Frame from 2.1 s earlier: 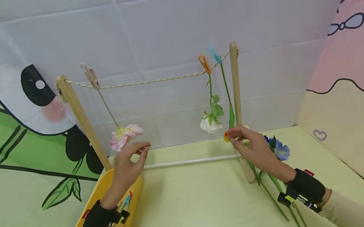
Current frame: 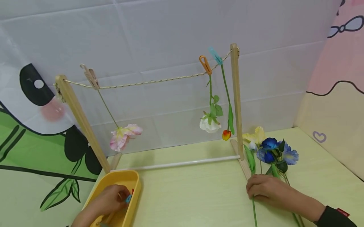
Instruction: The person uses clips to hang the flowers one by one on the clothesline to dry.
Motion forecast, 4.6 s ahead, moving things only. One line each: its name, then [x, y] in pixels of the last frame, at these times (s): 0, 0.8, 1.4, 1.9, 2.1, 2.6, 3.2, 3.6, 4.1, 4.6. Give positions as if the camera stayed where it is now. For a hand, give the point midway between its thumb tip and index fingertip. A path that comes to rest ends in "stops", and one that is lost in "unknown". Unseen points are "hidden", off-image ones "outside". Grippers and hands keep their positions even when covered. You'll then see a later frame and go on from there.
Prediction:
light blue tulip: [253, 177] [249, 181] [242, 183] [238, 183] [233, 180] [216, 170] [205, 146] [201, 128] [198, 118] [200, 114]
light blue clip: [128, 199] [127, 198] [121, 187] [121, 177] [127, 174] [147, 159] [170, 129] [180, 104] [185, 80] [189, 71]
left hand: [125, 201] [123, 199] [119, 189] [120, 176] [124, 171] [143, 155] [166, 124] [174, 97] [181, 74] [184, 64]
right hand: [245, 198] [234, 204] [224, 200] [221, 196] [215, 189] [199, 170] [190, 136] [187, 115] [186, 102] [189, 98]

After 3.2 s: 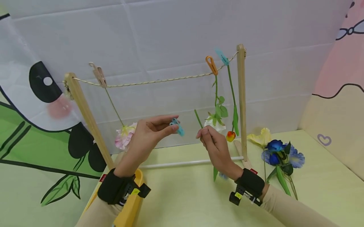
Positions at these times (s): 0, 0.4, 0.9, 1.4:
light blue tulip: [209, 145] [205, 128] [203, 118] [205, 114]
light blue clip: [177, 127] [187, 103] [193, 80] [196, 71]
left hand: [171, 123] [181, 97] [187, 74] [191, 64]
right hand: [194, 136] [192, 115] [191, 101] [194, 98]

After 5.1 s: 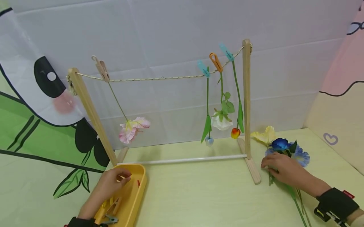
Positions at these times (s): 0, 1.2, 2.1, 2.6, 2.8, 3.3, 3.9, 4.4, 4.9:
yellow flower: [266, 139] [261, 143] [258, 151] [254, 150] [252, 149] [234, 154] [215, 153] [204, 141] [202, 132]
red clip: [138, 183] [136, 180] [137, 179] [137, 164] [144, 159] [160, 145] [176, 121] [184, 100] [189, 77]
left hand: [126, 176] [135, 183] [134, 178] [138, 164] [144, 160] [158, 143] [171, 118] [177, 94] [181, 70]
right hand: [258, 169] [255, 176] [236, 171] [223, 164] [221, 153] [212, 134] [198, 123] [189, 109] [189, 99]

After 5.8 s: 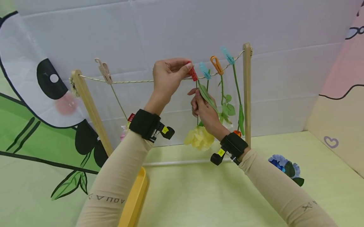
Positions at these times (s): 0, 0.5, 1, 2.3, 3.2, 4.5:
left hand: [186, 64] [187, 67] [183, 68] [147, 144] [137, 165] [126, 181]
right hand: [188, 94] [188, 94] [192, 99] [243, 148] [269, 178] [280, 184]

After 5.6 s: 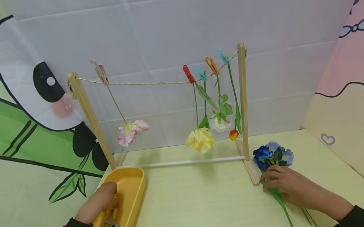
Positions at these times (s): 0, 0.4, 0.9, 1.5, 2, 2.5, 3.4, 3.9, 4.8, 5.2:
dark blue tulip: [276, 194] [275, 196] [263, 191] [258, 189] [256, 190] [250, 185] [217, 170] [191, 152] [187, 128] [186, 123]
yellow clip: hidden hidden hidden [117, 200] [121, 195] [127, 182] [138, 158] [156, 139] [169, 99] [172, 78]
right hand: [267, 190] [270, 199] [253, 190] [248, 188] [247, 189] [242, 185] [209, 175] [179, 154] [178, 130] [177, 124]

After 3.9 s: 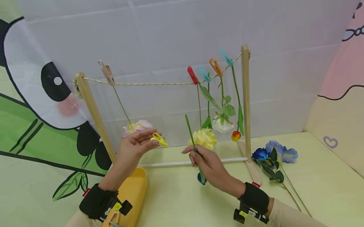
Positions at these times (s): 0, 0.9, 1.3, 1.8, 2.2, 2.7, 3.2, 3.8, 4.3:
dark blue tulip: [195, 151] [191, 129] [189, 124] stops
yellow clip: [159, 139] [174, 99] [177, 79] [183, 80] stops
left hand: [151, 136] [167, 94] [170, 72] [175, 72] [177, 74] [178, 75] [167, 78] [131, 126] [124, 161]
right hand: [182, 154] [181, 130] [180, 125] [182, 123] [182, 122] [181, 118] [186, 117] [216, 133] [245, 149]

